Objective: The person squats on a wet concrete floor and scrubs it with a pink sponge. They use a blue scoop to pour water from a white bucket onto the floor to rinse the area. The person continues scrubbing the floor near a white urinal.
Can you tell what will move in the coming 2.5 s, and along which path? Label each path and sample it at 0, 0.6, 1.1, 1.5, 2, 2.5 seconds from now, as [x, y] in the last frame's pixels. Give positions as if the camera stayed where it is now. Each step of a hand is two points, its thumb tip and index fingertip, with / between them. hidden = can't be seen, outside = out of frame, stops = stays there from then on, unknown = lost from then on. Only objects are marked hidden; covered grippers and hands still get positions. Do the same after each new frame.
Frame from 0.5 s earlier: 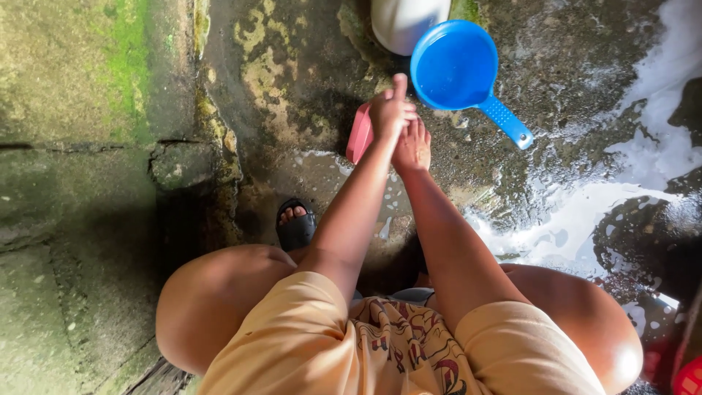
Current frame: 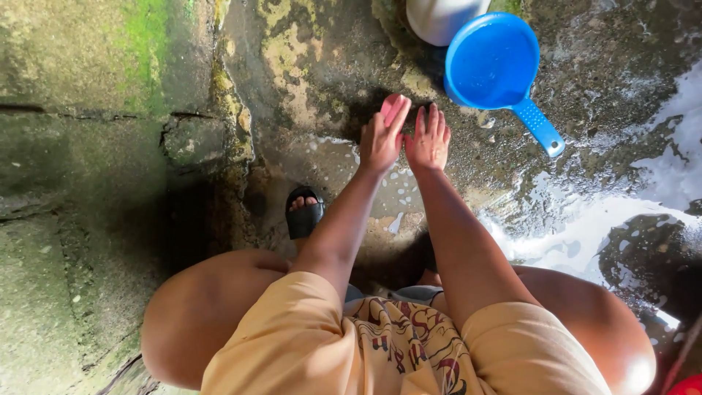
pink scrubbing sponge: [393, 113] [378, 95] [411, 116] [403, 118] [389, 113] [402, 144]
left hand: [400, 132]/[402, 102] [387, 120]/[396, 100] [409, 139]/[422, 124] [391, 133]/[409, 124] [382, 135]/[404, 131] [375, 140]/[395, 142]
right hand: [404, 137]/[423, 108] [402, 151]/[423, 121] [408, 149]/[429, 126] [395, 157]/[425, 132] [385, 165]/[417, 142] [388, 164]/[422, 144]

